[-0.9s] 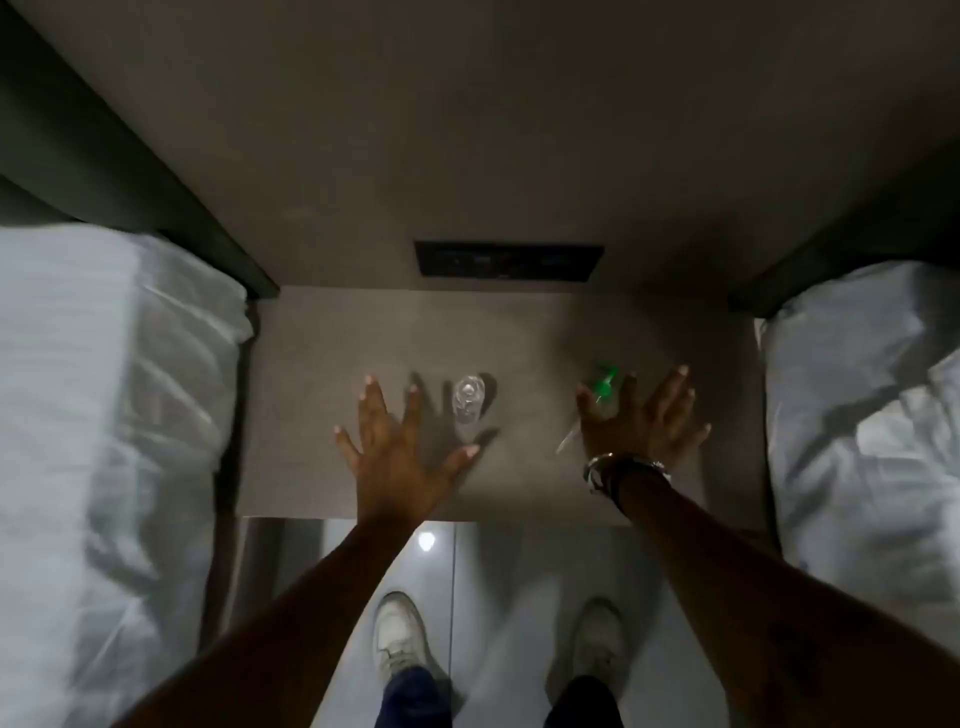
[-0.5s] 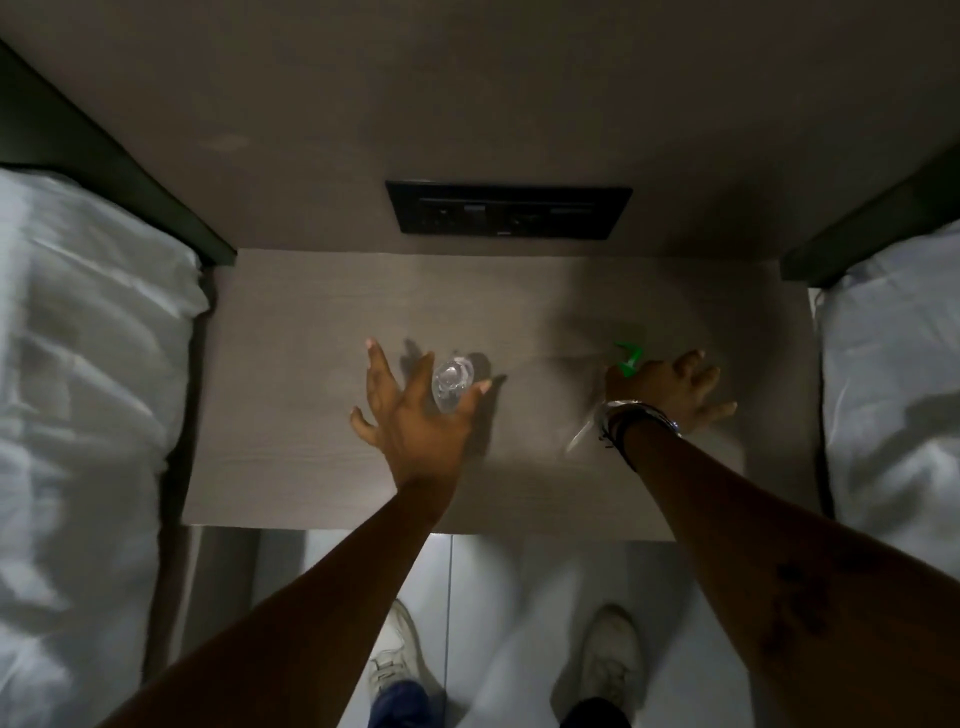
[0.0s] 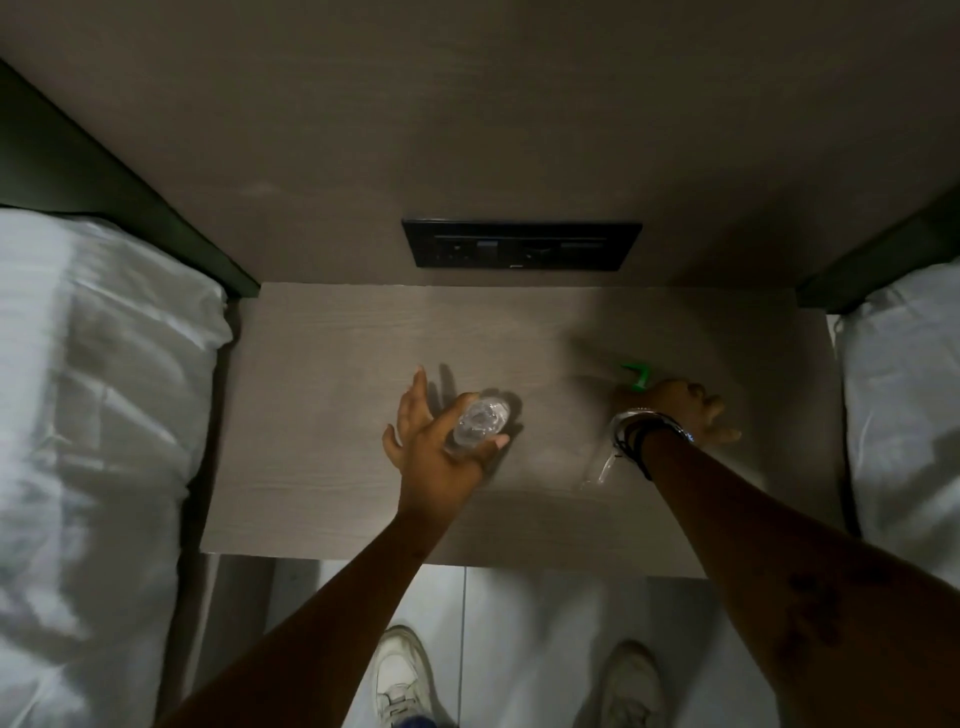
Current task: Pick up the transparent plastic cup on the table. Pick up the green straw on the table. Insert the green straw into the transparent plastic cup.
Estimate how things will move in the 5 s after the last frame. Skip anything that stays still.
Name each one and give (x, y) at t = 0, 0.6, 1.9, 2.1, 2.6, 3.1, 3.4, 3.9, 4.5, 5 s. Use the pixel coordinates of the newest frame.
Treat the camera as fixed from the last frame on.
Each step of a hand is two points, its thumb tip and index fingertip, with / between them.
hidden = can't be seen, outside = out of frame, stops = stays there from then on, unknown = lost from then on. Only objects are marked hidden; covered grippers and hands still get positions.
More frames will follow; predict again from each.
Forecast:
small transparent plastic bottle: (480, 422) (480, 421) (461, 421) (460, 426) (466, 431) (465, 430) (464, 435) (464, 428) stops
green pump top with clear straw tube: (636, 383) (550, 322) (461, 401) (470, 409) (466, 414) (469, 423) (459, 423) (463, 413) (471, 415) (474, 413)
left hand: (505, 438)/(479, 395) (494, 453)/(493, 396) (490, 452)/(488, 396) stops
right hand: (628, 395)/(657, 411) (543, 346)/(544, 326) (469, 428)/(477, 384) (458, 442)/(488, 397) (476, 436)/(475, 388) (467, 443)/(487, 400) (466, 438)/(493, 405) (469, 437)/(477, 394) (458, 434)/(493, 386) (472, 439)/(484, 404)

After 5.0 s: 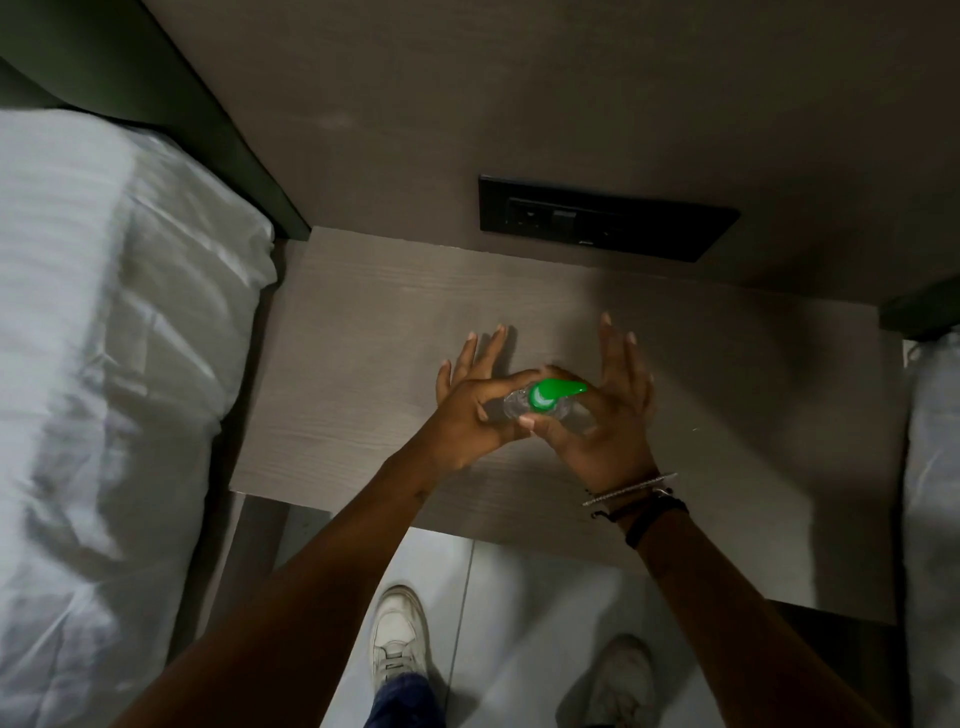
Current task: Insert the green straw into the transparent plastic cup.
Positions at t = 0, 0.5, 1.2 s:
right hand: (525, 417)/(541, 384) (524, 416)/(564, 357) (546, 388)/(565, 411)

